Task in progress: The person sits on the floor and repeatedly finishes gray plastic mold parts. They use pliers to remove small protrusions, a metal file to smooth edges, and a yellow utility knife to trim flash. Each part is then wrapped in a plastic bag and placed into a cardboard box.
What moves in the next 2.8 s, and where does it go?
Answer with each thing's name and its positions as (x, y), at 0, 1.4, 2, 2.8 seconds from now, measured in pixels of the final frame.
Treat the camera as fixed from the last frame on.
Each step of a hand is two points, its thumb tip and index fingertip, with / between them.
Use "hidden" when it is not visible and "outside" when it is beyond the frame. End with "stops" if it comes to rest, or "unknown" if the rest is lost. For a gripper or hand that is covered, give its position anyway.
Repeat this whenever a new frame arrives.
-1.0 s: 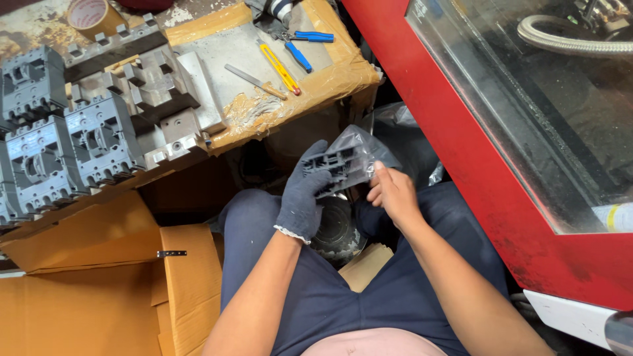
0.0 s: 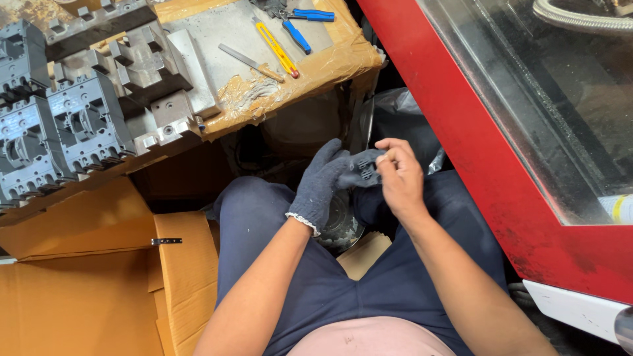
small gray plastic molded part: (363, 169) (359, 197) (380, 159) (98, 255)
small clear plastic bag: (368, 168) (358, 187) (381, 156) (97, 253)
left hand: (341, 161)/(338, 143) (330, 165)/(342, 145) (382, 180)/(365, 137) (113, 248)/(106, 248)
right hand: (380, 157)/(381, 166) (367, 187)/(338, 184) (350, 194)/(389, 149) (354, 161)/(354, 151)

